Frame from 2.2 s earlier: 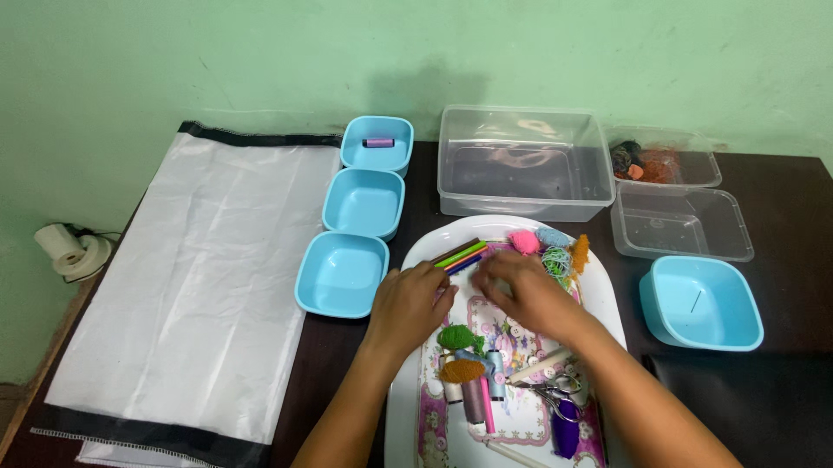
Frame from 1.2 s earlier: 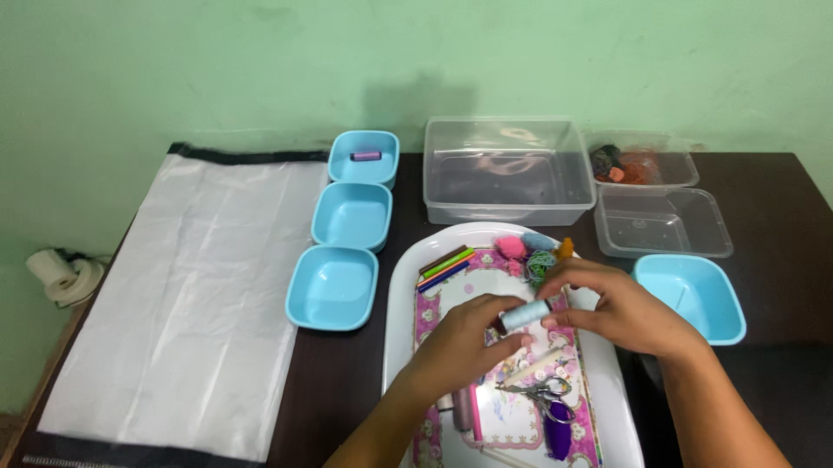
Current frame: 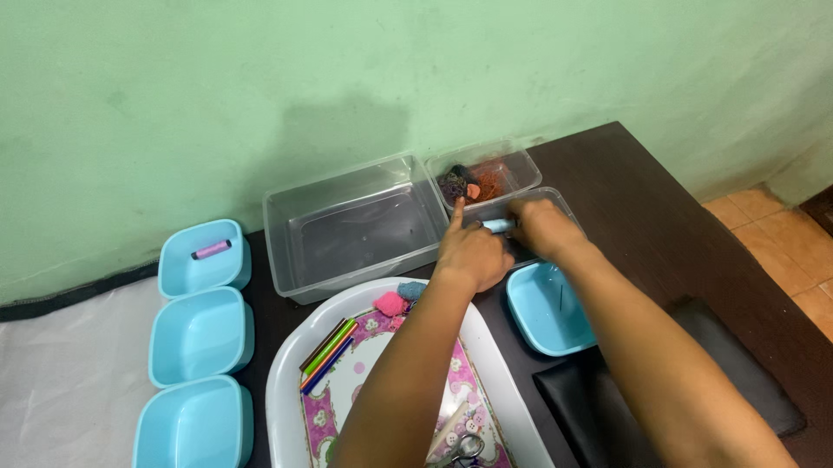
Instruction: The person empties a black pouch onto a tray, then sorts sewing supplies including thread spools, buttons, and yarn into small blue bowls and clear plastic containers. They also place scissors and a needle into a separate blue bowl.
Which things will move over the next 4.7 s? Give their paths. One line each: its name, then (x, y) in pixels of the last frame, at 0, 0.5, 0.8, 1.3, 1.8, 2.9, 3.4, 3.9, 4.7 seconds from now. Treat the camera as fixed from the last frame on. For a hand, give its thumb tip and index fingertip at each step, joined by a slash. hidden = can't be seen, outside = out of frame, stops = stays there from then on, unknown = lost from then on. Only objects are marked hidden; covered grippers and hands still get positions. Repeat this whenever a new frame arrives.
green yarn ball: (331, 455) (331, 455) (331, 455) outside (347, 398) (410, 273) (396, 337) (410, 331) (392, 282)
pink crochet hook: outside outside outside outside (378, 455) (386, 354) (363, 358) (334, 351) (320, 334)
left hand: (508, 253)/(489, 252) (471, 264)/(481, 242) (357, 377)/(361, 361) outside (319, 465)/(306, 393) (366, 390)/(366, 367) (333, 396)/(335, 366) (293, 389)/(302, 374) (298, 361)/(298, 351)
right hand: (512, 231)/(511, 217) (499, 228)/(499, 215) (418, 341)/(411, 325) outside/(322, 466) (350, 426)/(343, 395) (408, 299)/(411, 281) (366, 373)/(355, 356) (409, 332)/(402, 322) (382, 326)/(381, 309)

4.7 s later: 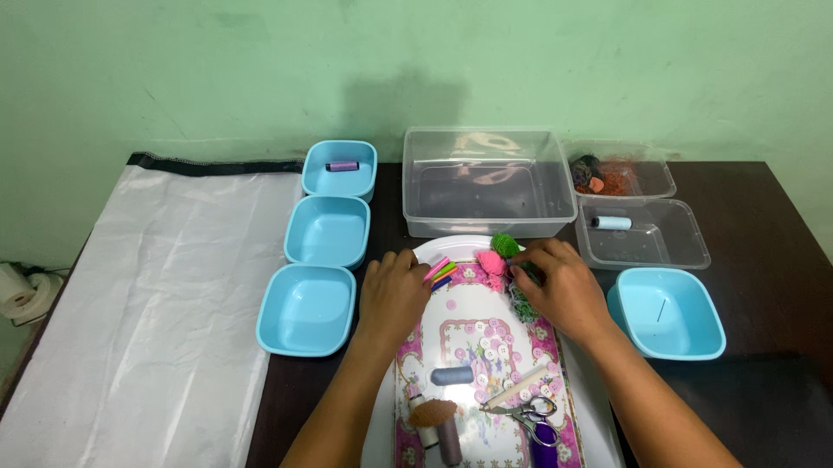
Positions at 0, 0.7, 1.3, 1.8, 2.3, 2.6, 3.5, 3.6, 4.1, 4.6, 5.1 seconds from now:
gray-blue thread spool: (452, 376) (452, 376) (456, 339) (477, 318) (514, 288) (561, 277) (646, 223) (651, 225) (632, 229) (616, 234) (616, 234)
cream crochet hook: (517, 386) (517, 386) (517, 386) (517, 386) (517, 386) (517, 386) (517, 386) (517, 386) (517, 386) (517, 386) (485, 346)
left hand: (426, 283)/(427, 275) (431, 294)/(429, 284) (446, 376)/(446, 316) (474, 341)/(470, 306) (509, 307)/(517, 280) (558, 293)/(563, 261) (634, 237)/(645, 211) (636, 248)/(639, 228) (658, 256)/(621, 246) (545, 271)/(531, 250) (512, 409)/(503, 398)
right hand: (517, 276)/(518, 261) (485, 330)/(481, 311) (467, 361)/(461, 329) (495, 322)/(489, 298) (549, 294)/(535, 296) (568, 293)/(556, 292) (653, 234)/(651, 215) (652, 235)/(648, 217) (636, 234)/(644, 220) (534, 263)/(535, 250) (470, 289)/(469, 276)

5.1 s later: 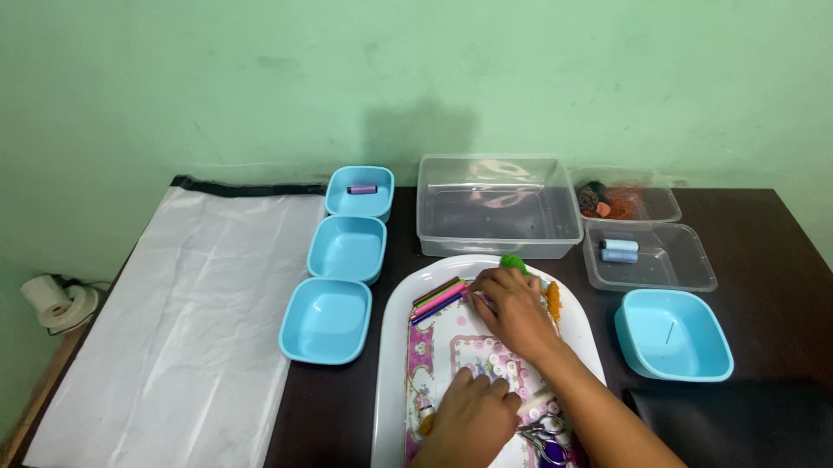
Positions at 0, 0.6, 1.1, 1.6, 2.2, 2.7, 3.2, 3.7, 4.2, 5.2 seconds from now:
cream crochet hook: (493, 365) (449, 306) (436, 307) stops
orange yarn bundle: (427, 423) (427, 423) (427, 423) (451, 406) (504, 287) stops
mauve thread spool: (455, 445) (455, 445) (455, 445) (455, 445) (455, 445) (455, 445) (455, 445) (448, 446) (462, 399) (470, 369)
white thread spool: (433, 435) (433, 435) (433, 435) (433, 435) (433, 435) (433, 435) (433, 435) (425, 426) (419, 391) (450, 400)
left hand: (516, 420)/(507, 410) (437, 322)/(429, 319) (453, 399)/(435, 375) (454, 418)/(449, 401) (500, 306)/(498, 276) (503, 294)/(502, 284) (450, 349)/(448, 335) (401, 421)/(431, 418) (410, 408)/(418, 380) (447, 367)/(449, 357)
right hand: (475, 303)/(474, 291) (483, 292)/(486, 278) (478, 360)/(472, 346) (471, 405)/(460, 380) (514, 303)/(516, 279) (513, 292)/(514, 275) (477, 350)/(474, 332) (462, 443)/(446, 438) (483, 403)/(460, 386) (490, 373)/(476, 357)

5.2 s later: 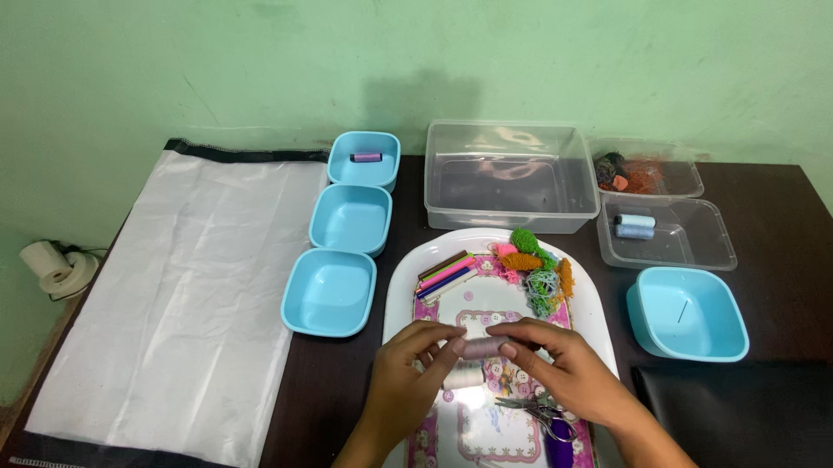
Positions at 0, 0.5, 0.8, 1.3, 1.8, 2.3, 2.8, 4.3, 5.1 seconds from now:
mauve thread spool: (484, 347) (483, 323) (485, 322) (486, 324) (490, 321) (469, 353) (472, 292) (353, 150) (356, 164)
left hand: (460, 345)/(462, 333) (474, 382)/(489, 372) (478, 382)/(487, 377) (491, 406)/(494, 404) (453, 321)/(460, 312) (440, 321)/(451, 309) (454, 320)/(458, 297) (347, 161)/(351, 164) (382, 187)/(380, 165)
right hand: (505, 351)/(490, 334) (506, 329)/(493, 318) (507, 336)/(496, 317) (508, 336)/(495, 318) (515, 334)/(502, 312) (496, 355)/(480, 333) (481, 298)/(471, 283) (364, 146)/(368, 149) (395, 180)/(388, 167)

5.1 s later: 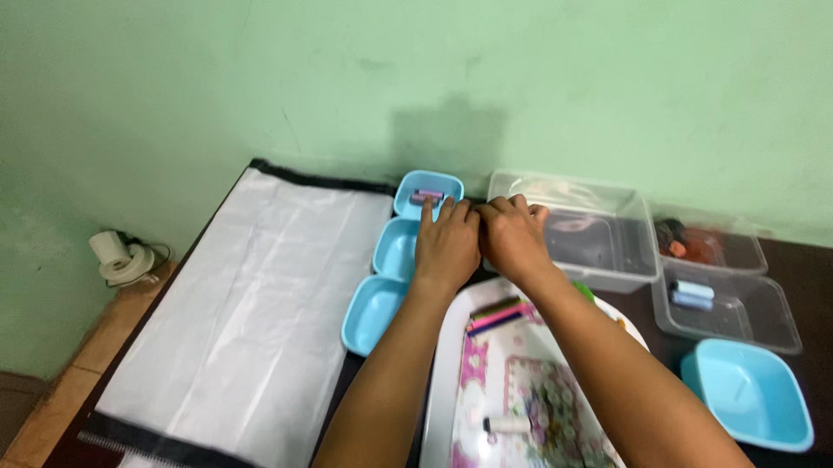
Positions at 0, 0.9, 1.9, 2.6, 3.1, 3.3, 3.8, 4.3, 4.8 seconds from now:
white thread spool: (508, 425) (508, 425) (613, 341) (735, 328) (733, 336) (719, 332) stops
small metal scissors: outside outside outside outside outside outside outside outside (592, 412)
left hand: (470, 237)/(471, 216) (516, 397)/(517, 382) (627, 371)/(634, 334) (753, 353)/(756, 322) (767, 373)/(745, 346) (783, 344)/(763, 317) (604, 407)/(597, 398) outside (596, 441)/(593, 422)
right hand: (483, 232)/(477, 218) (552, 396)/(543, 374) (634, 368)/(625, 338) (764, 344)/(759, 324) (754, 346)/(758, 330) (769, 321)/(774, 312) (617, 369)/(607, 346) (599, 382)/(588, 362) (623, 381)/(611, 361)

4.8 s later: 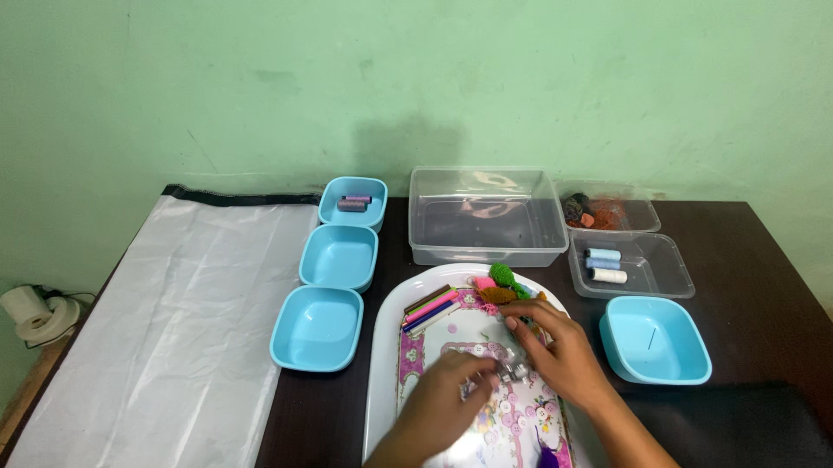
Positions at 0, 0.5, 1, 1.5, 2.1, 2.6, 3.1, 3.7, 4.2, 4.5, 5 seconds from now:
small metal scissors: (505, 368) (495, 339) (508, 332) (625, 331) (658, 351) (650, 363) (647, 360) (641, 356) stops
purple yarn bundle: (548, 458) (548, 458) (548, 458) (548, 458) (548, 458) (548, 458) (548, 458) (548, 458) (535, 418) (487, 279) (492, 281)
left hand: (495, 385)/(494, 371) (487, 345)/(489, 337) (504, 342)/(496, 329) (603, 326)/(611, 303) (648, 351)/(639, 341) (655, 363)/(622, 362) (559, 321)/(543, 290) (518, 466)/(527, 454) (514, 409)/(532, 413) (484, 292)/(483, 268) (494, 287)/(487, 262)
right hand: (512, 328)/(502, 314) (516, 354)/(500, 330) (537, 345)/(527, 324) (639, 349)/(642, 337) (667, 359)/(675, 354) (680, 364)/(669, 362) (603, 355)/(607, 337) (502, 347)/(494, 324) (536, 322)/(521, 297) (538, 314)/(526, 297) (532, 313)/(523, 298)

